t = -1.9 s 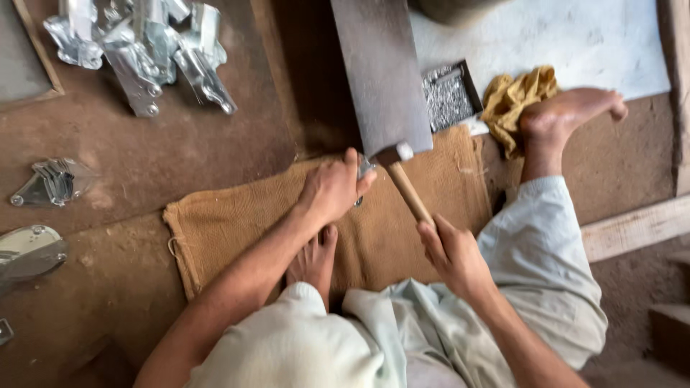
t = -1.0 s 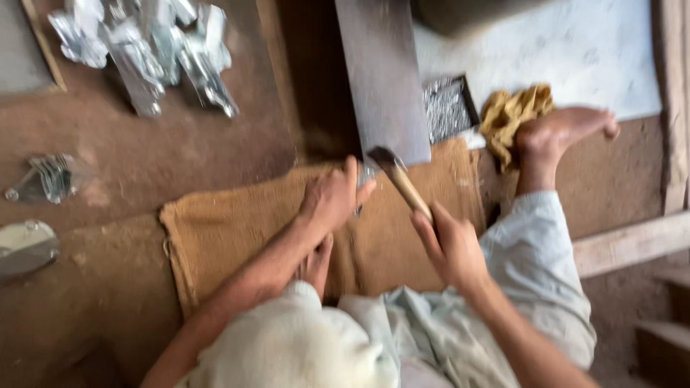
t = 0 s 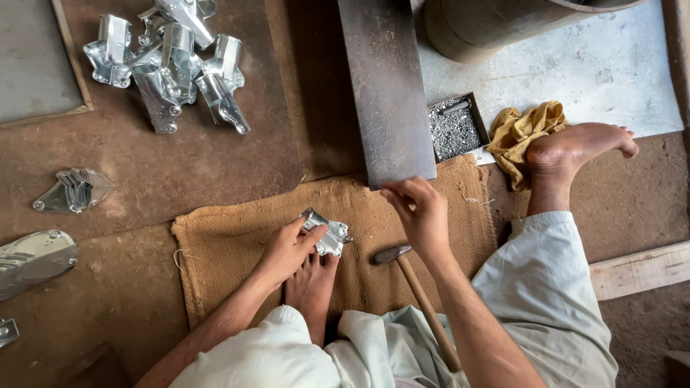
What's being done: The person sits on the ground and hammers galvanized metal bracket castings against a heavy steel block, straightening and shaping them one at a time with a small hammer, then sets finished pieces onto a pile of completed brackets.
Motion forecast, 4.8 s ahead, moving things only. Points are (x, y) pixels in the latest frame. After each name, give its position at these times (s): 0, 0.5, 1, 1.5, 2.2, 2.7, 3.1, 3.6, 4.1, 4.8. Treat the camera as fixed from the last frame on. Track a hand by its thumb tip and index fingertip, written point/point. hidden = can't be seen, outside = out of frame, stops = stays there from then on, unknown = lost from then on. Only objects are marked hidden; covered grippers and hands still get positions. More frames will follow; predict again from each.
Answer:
small hammer with wooden handle: (418, 293) (418, 293) (418, 293) (418, 293) (418, 293) (426, 275) (430, 233) (416, 213) (469, 226) (413, 277)
galvanized metal bracket: (327, 233) (329, 233) (323, 214) (315, 240) (343, 239) (353, 175) (358, 181) (359, 180) (359, 181) (314, 181)
left hand: (323, 229)/(322, 228) (323, 226)/(325, 228) (333, 228)/(323, 219) (336, 271)/(330, 233) (351, 252)/(345, 238) (363, 193)/(360, 179) (364, 193)/(358, 181) (363, 195)/(359, 180) (367, 194)/(360, 181) (332, 188)/(325, 183)
right hand: (385, 195)/(387, 190) (364, 233)/(372, 220) (339, 234)/(335, 228) (343, 254)/(339, 234) (374, 251)/(386, 223) (422, 307)/(419, 305) (435, 266)/(432, 280) (428, 255)/(433, 270) (453, 259)/(458, 262) (414, 288)/(425, 282)

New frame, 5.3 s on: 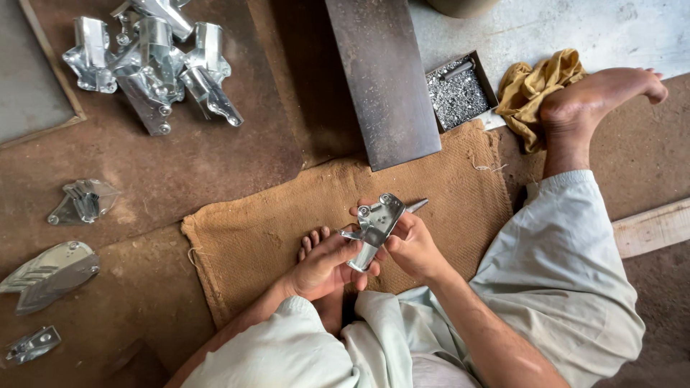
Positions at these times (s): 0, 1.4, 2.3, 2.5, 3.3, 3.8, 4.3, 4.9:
small hammer with wooden handle: (416, 206) (416, 206) (416, 206) (421, 244) (422, 251) (421, 245) (443, 200) (434, 180)
galvanized metal bracket: (373, 230) (369, 143) (373, 121) (376, 137) (349, 119) (380, 129) (383, 134) (383, 135)
left hand: (357, 243)/(378, 243) (361, 166)/(360, 124) (365, 144)/(363, 103) (369, 156)/(371, 118) (342, 143)/(336, 104) (373, 150)/(372, 111) (378, 156)/(383, 117) (376, 154)/(383, 115)
right hand: (395, 243)/(369, 206) (489, 103)/(485, 99) (388, 175)/(401, 143) (411, 250)/(424, 235) (388, 147)/(394, 142) (425, 267)/(433, 245) (444, 232)/(445, 248) (440, 215)/(444, 233)

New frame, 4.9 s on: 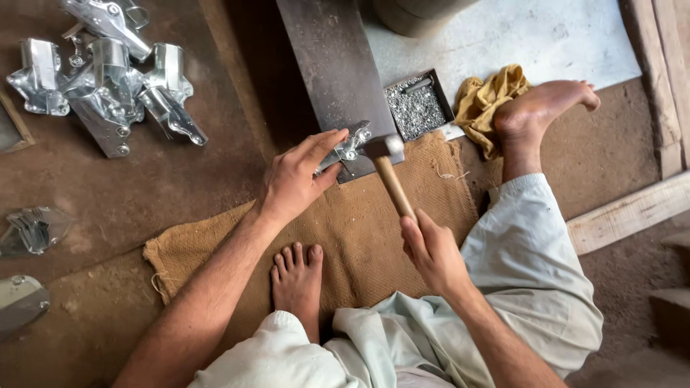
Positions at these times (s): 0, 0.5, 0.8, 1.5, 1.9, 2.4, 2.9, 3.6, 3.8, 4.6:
small hammer with wooden handle: (396, 189) (427, 200) (489, 257) (397, 205) (395, 265) (398, 284) (398, 284) (398, 284) (398, 284) (415, 200)
galvanized metal bracket: (346, 148) (347, 145) (352, 144) (349, 158) (338, 168) (331, 170) (322, 147) (324, 141) (338, 151) (341, 161)
left hand: (341, 166)/(344, 129) (345, 166)/(346, 127) (346, 162)/(349, 126) (344, 183)/(343, 144) (334, 189)/(332, 151) (327, 193)/(325, 154) (315, 173)/(309, 135) (311, 167)/(308, 131) (329, 170)/(329, 135) (337, 177)/(337, 142)
right hand: (406, 223)/(411, 240) (419, 224)/(432, 227) (435, 238)/(429, 235) (399, 223)/(405, 235) (410, 271)/(412, 280) (385, 196)/(381, 191) (359, 157)/(373, 152) (342, 155)/(369, 142) (378, 224)/(402, 194) (408, 214)/(418, 220)

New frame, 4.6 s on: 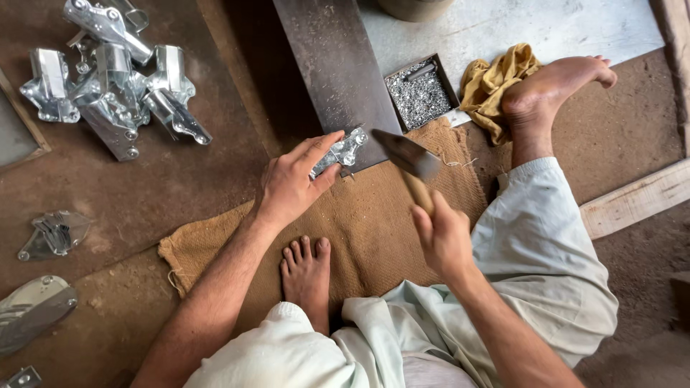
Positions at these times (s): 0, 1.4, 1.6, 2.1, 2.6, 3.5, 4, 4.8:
small hammer with wooden handle: (417, 189) (398, 265) (398, 265) (397, 266) (413, 198) (416, 192) (407, 250) (413, 274)
galvanized metal bracket: (342, 152) (248, 189) (264, 176) (329, 121) (336, 125) (338, 124) (337, 139) (334, 121)
left hand: (339, 169)/(338, 134) (210, 145)/(243, 156) (230, 136)/(261, 149) (325, 98)/(321, 104) (340, 108)/(326, 109) (349, 104)/(330, 105) (347, 119)/(316, 99) (320, 128)/(320, 111)
right hand: (412, 203)/(423, 209) (378, 210)/(378, 211) (359, 164)/(362, 160) (387, 277)/(404, 254) (420, 236)/(425, 249) (419, 228)/(424, 233) (414, 258)/(429, 282) (364, 155)/(370, 152)

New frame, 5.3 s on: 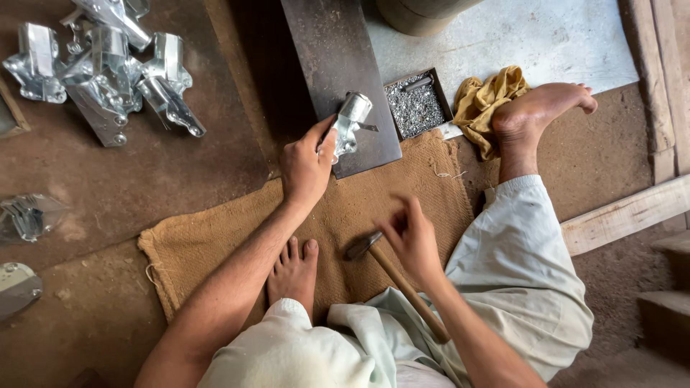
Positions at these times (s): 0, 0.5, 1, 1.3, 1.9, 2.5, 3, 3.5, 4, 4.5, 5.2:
small hammer with wooden handle: (401, 283) (398, 216) (402, 194) (417, 192) (403, 241) (389, 271) (387, 285) (387, 285) (387, 285) (387, 285) (397, 228)
galvanized metal bracket: (347, 124) (351, 126) (355, 127) (357, 127) (356, 112) hidden hidden hidden hidden hidden hidden
galvanized metal bracket: (170, 106) (170, 106) (170, 106) (170, 106) (170, 106) (170, 106) (247, 172) (297, 241) (330, 217) (338, 218) (341, 179)
left hand: (332, 131)/(331, 116) (336, 136)/(333, 113) (338, 139)/(336, 111) (344, 141)/(340, 109) (347, 107)/(347, 83) (201, 83)/(165, 95) (254, 163)/(246, 158) (304, 231)/(290, 223) (338, 229)/(320, 208) (345, 226)/(326, 218) (346, 187)/(326, 180)
right hand: (376, 226)/(393, 197) (404, 251)/(409, 266) (403, 216)/(409, 231) (417, 215)/(433, 225) (403, 255)/(405, 273) (374, 274)/(380, 277) (358, 190)/(356, 182) (340, 181)/(344, 174) (348, 219)/(343, 206) (361, 224)/(362, 214) (401, 253)/(410, 267)

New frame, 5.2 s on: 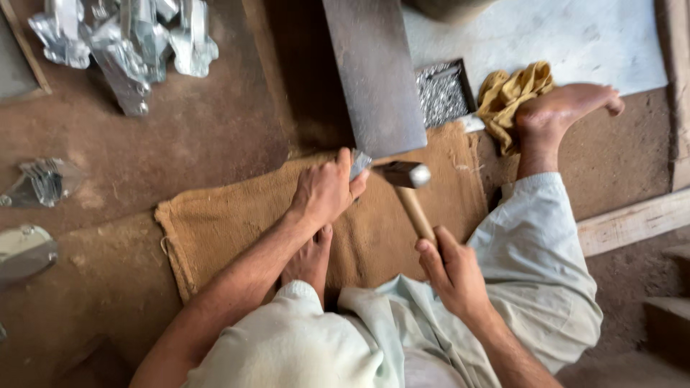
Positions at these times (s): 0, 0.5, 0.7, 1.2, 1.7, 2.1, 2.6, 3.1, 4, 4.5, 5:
small hammer with wooden handle: (416, 216) (400, 196) (446, 203) (413, 190) (422, 207) hidden hidden hidden hidden hidden hidden
galvanized metal bracket: (359, 164) (358, 165) (360, 165) (361, 167) (363, 162) hidden hidden hidden (309, 99) (329, 102) (359, 106)
left hand: (366, 172)/(345, 164) (368, 172)/(345, 158) (367, 174)/(347, 165) (368, 171)/(350, 166) (368, 178)/(348, 144) (424, 120)/(405, 81) (608, 116)/(605, 82) (603, 119)/(614, 81) (606, 118)/(616, 98) (602, 116)/(619, 98) (387, 61)/(379, 39)
right hand: (419, 240)/(426, 255) (412, 223)/(426, 235) (442, 220)/(459, 221) (405, 201)/(411, 204) (469, 141)/(502, 125) (547, 107)/(614, 95) (547, 91)/(589, 79) (576, 85)/(608, 78) (563, 100)/(593, 93) (564, 100)/(600, 91) (539, 105)/(583, 97)

